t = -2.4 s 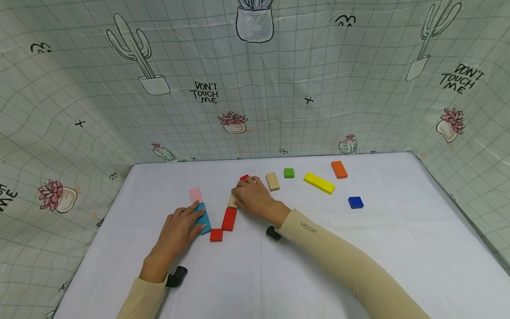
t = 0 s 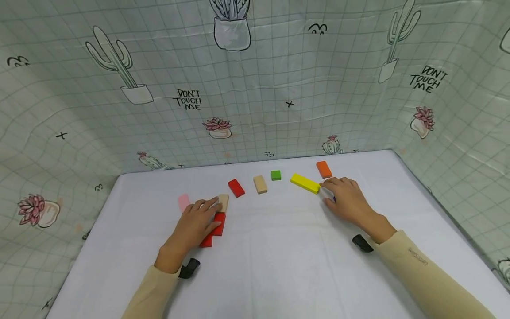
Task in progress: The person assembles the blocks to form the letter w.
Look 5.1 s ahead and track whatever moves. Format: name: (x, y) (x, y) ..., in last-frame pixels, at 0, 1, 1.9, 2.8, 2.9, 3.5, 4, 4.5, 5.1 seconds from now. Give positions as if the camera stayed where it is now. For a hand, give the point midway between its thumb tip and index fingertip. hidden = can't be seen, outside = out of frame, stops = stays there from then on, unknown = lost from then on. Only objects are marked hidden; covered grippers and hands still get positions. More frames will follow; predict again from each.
blue square block: hidden (340, 201) (274, 209) (242, 203) (240, 203) (236, 201) (234, 197) (234, 193) (233, 190)
red rectangular block: (236, 188) (236, 188) (236, 188) (236, 188) (236, 188) (236, 188) (230, 180) (230, 177) (230, 175)
right hand: (323, 191) (337, 201) (274, 209) (242, 203) (240, 203) (236, 201) (235, 197) (235, 193) (234, 191)

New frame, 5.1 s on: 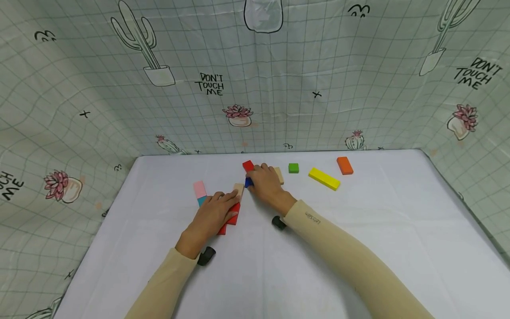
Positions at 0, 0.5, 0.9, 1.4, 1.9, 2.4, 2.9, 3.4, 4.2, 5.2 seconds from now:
red rectangular block: (249, 167) (250, 168) (250, 168) (250, 168) (250, 168) (250, 168) (250, 170) (250, 170) (258, 174) (263, 199)
right hand: (250, 182) (249, 182) (254, 181) (262, 174) (259, 168) (254, 169) (253, 169) (252, 171) (259, 175) (265, 198)

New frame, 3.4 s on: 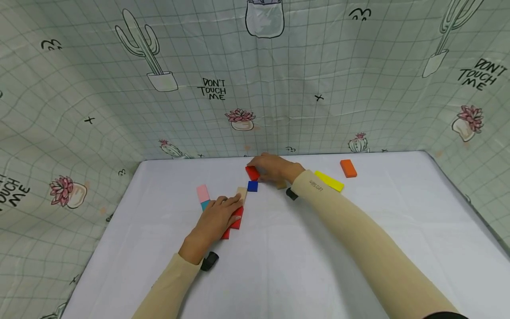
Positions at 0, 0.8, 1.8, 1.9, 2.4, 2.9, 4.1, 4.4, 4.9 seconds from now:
red rectangular block: (253, 173) (261, 178) (266, 202) stops
right hand: (255, 174) (262, 178) (268, 201) (268, 201) (268, 201) (266, 201) (287, 183) (284, 181) (281, 179)

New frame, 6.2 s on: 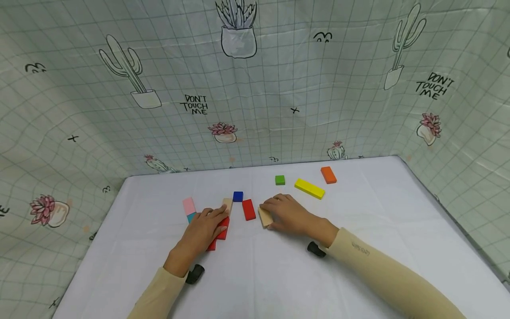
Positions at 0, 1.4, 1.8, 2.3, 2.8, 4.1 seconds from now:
plain wooden rectangular block: (265, 217) (255, 232) (254, 230) stops
left hand: (230, 219) (230, 219) (229, 218) (230, 218) (233, 217) (256, 221)
right hand: (266, 216) (256, 232) (254, 230) (253, 230) (268, 211) (282, 183)

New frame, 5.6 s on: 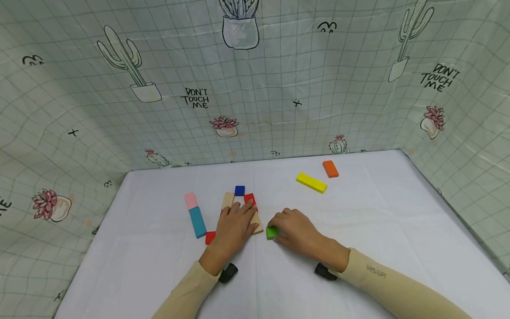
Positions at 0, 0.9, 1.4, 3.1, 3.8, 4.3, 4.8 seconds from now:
long yellow block: (312, 183) (312, 183) (312, 183) (305, 187) (304, 191) (296, 204) (289, 211)
right hand: (274, 232) (275, 227) (307, 191) (308, 186) (306, 191) (297, 205) (291, 212)

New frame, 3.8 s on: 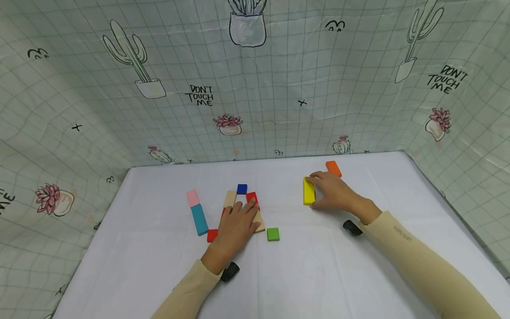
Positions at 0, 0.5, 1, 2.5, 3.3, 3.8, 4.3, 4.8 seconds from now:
long yellow block: (308, 191) (300, 204) (292, 211) (286, 215) stops
right hand: (309, 191) (300, 205) (294, 212) (288, 216) (310, 199) (326, 186) (337, 174) (334, 168)

